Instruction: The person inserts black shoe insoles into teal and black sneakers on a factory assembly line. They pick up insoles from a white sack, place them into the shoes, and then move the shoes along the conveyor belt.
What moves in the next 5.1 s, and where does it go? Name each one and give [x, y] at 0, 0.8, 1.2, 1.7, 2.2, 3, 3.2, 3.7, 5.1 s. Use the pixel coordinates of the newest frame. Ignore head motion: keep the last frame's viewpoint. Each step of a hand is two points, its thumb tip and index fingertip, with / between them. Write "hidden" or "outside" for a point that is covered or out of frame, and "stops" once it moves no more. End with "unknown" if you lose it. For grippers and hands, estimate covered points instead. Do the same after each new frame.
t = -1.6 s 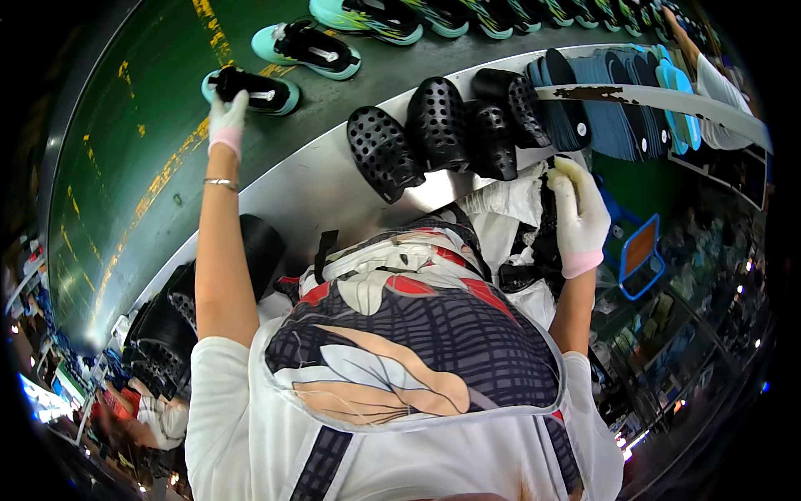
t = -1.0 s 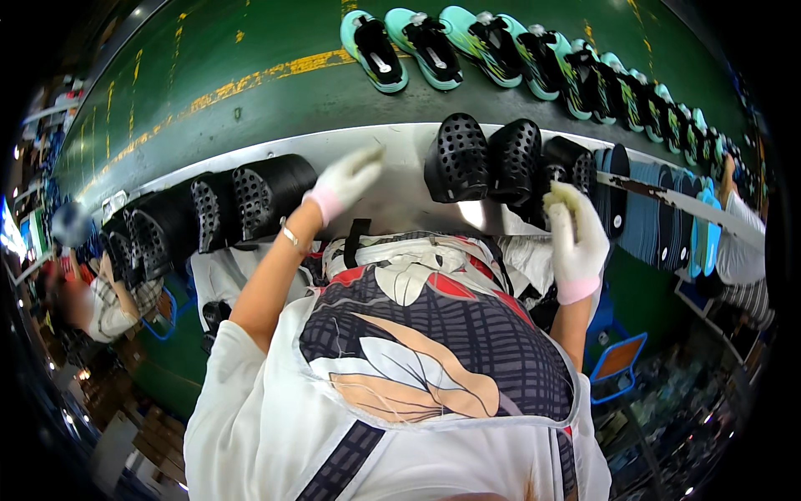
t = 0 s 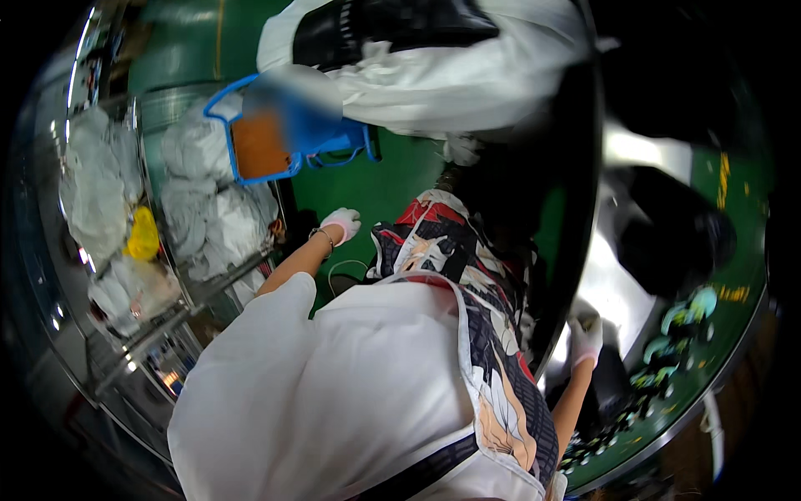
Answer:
blue chair with brown backrest: [282, 132] [344, 123] [356, 133] [373, 203] [387, 247] [408, 312] [388, 296] [409, 323] hidden
left hand: [357, 223]/[356, 219] [324, 155]/[339, 152] [350, 171]/[362, 163] [371, 209]/[378, 201] [555, 190]/[553, 177] [549, 168]/[551, 156] [542, 169]/[546, 159] [517, 173]/[523, 157] [492, 195]/[485, 172]
right hand: [572, 321]/[581, 322] [622, 345]/[628, 348] [612, 342]/[622, 351] [561, 307]/[573, 317] [515, 323]/[516, 327] [374, 284]/[377, 281] [348, 283]/[354, 284] [391, 265]/[387, 266] [460, 329]/[458, 327]

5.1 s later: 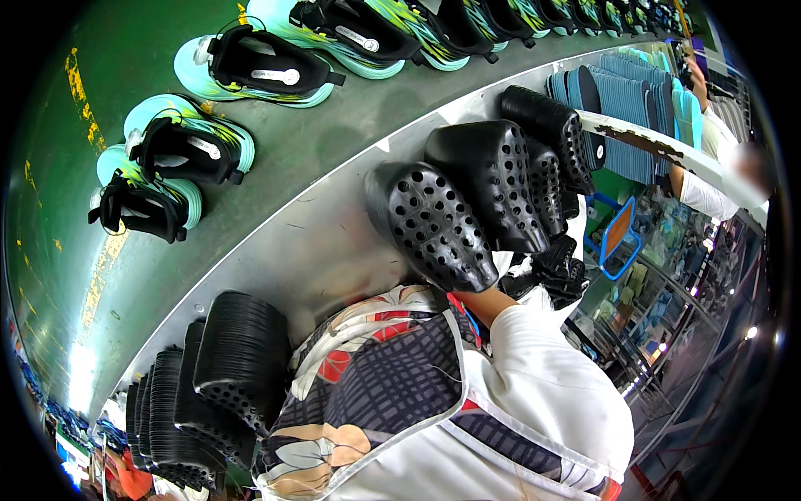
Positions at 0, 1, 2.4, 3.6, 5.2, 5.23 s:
stack of black perforated shoe inserts: [210, 395] [210, 395] [225, 343] [240, 404] [384, 494] [430, 484]
left hand: [261, 372]/[252, 375] [283, 338]/[273, 339] [232, 355]/[202, 337] [196, 289]/[202, 262] [220, 471]/[191, 466] [243, 475]/[221, 480]
right hand: [427, 260]/[429, 254] [436, 244]/[441, 236] [243, 216]/[228, 207] [284, 406]/[258, 418] [468, 478]/[519, 495] [488, 466]/[545, 474]

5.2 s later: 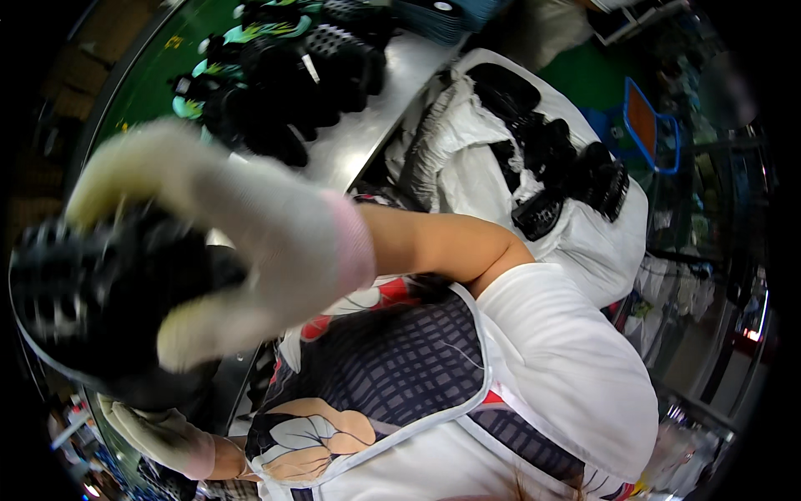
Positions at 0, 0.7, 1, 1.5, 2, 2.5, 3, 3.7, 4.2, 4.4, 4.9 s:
stack of black perforated shoe inserts: [119, 307] [394, 182] [388, 173] [450, 108] [438, 82] [448, 83] [495, 119] [540, 211] [604, 248] [615, 250] [610, 242]
left hand: [131, 408]/[111, 392] [319, 206]/[292, 156] [320, 181]/[300, 132] [427, 89]/[413, 60] [423, 51]/[415, 34] [434, 66]/[430, 41] [481, 116]/[490, 79] [516, 197]/[528, 157] [592, 248]/[595, 220] [605, 260]/[609, 239] [622, 262]/[613, 249]
right hand: [182, 334]/[108, 210] [488, 176]/[461, 152] [483, 180]/[440, 159] [509, 149]/[477, 139] [491, 111]/[467, 114] [489, 112]/[472, 113] [540, 163]/[513, 147] [583, 251]/[562, 240] [637, 265]/[632, 263] [648, 252]/[641, 250] [637, 223]/[625, 232]

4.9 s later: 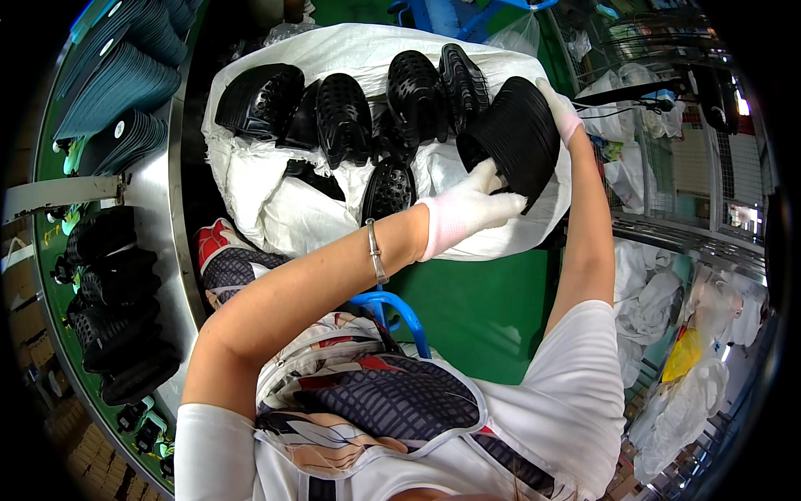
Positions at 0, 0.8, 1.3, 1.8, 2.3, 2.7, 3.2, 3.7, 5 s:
stack of black perforated shoe inserts: [513, 140] [504, 142] [503, 129] [496, 154] [499, 152] [502, 145] [504, 138] [487, 130] [491, 139]
left hand: [526, 205]/[515, 169] [468, 175]/[462, 172] [452, 238]/[488, 233] [424, 216]/[456, 192] [469, 225]/[449, 186] [473, 114]/[471, 99] [462, 125]/[473, 106] [428, 100]/[452, 85] [447, 170]/[457, 145]
right hand: [538, 80]/[532, 94] [496, 148]/[517, 107] [484, 152]/[508, 108] [494, 170]/[530, 125] [463, 228]/[475, 183] [512, 197]/[514, 154] [523, 185]/[530, 148] [492, 187]/[486, 142] [495, 185]/[511, 143]

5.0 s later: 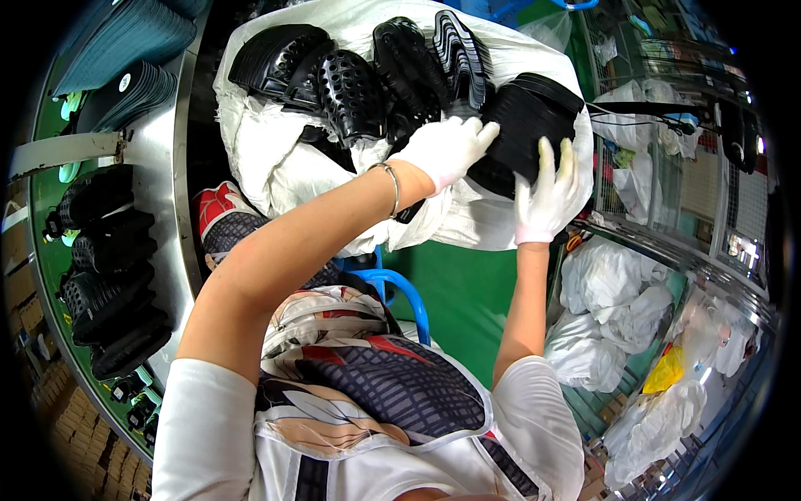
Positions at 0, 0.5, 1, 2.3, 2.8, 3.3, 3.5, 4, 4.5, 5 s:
stack of black perforated shoe inserts: [528, 132] [535, 119] [525, 124] [488, 191] [482, 190] [476, 190] stops
stack of black perforated shoe inserts: hidden hidden hidden [193, 414] [193, 414] [182, 389] [185, 383] [226, 315] [490, 98] [457, 122]
left hand: [476, 155]/[489, 131] [476, 132]/[502, 108] [458, 156]/[473, 113] [411, 284]/[405, 253] [181, 491]/[171, 472] [191, 375]/[192, 353] [183, 372]/[183, 349] [198, 341]/[183, 300] [433, 96]/[437, 79] [407, 115]/[393, 84]
right hand: [521, 178]/[545, 139] [540, 157]/[549, 119] [513, 172]/[550, 135] [412, 225]/[496, 153] [219, 392]/[178, 381] [200, 439]/[177, 437] [201, 427]/[173, 419] [300, 308]/[275, 243] [571, 126]/[557, 98] [525, 122]/[535, 102]

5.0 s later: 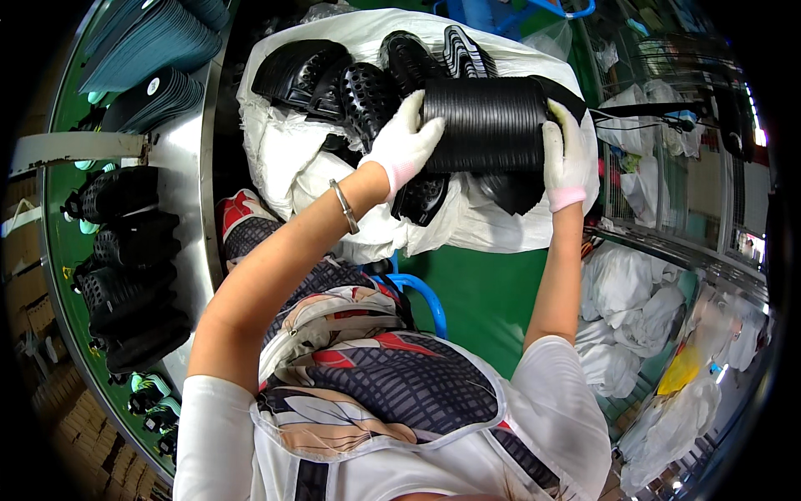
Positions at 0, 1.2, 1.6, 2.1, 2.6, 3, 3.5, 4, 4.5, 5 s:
stack of black perforated shoe inserts: [486, 125] [473, 124] [470, 133] [438, 142] hidden hidden hidden hidden hidden hidden
teal and black sneaker: [213, 500] [213, 500] [213, 500] [213, 500] [213, 500] [219, 484] [237, 483] [175, 429] [116, 372] [119, 399]
teal and black sneaker: [205, 479] [205, 479] [205, 479] [205, 479] [205, 479] [207, 462] [234, 457] [177, 407] [120, 343] [111, 377]
teal and black sneaker: [190, 453] [190, 453] [190, 453] [190, 453] [190, 453] [190, 453] [190, 453] [157, 394] [102, 322] [102, 322]
teal and black sneaker: [180, 433] [180, 433] [180, 433] [180, 433] [180, 433] [180, 433] [180, 433] [155, 374] [103, 302] [103, 302]
teal and black sneaker: [170, 413] [170, 413] [170, 413] [170, 413] [170, 413] [170, 413] [168, 398] [134, 349] [93, 262] [88, 320]
left hand: [438, 121]/[421, 93] [466, 160]/[406, 92] [460, 169]/[402, 99] [345, 272]/[337, 230] [149, 410]/[142, 407] [210, 481]/[223, 490] [227, 464]/[232, 468] [176, 421]/[180, 423] [121, 347]/[127, 349] [112, 341]/[118, 318]
right hand: [547, 123]/[553, 103] [536, 145]/[555, 124] [499, 213]/[545, 194] [472, 201]/[508, 166] [251, 332]/[233, 329] [210, 390]/[200, 390] [191, 418]/[188, 417] [145, 345]/[140, 347] [99, 233]/[93, 229] [79, 286]/[80, 249]

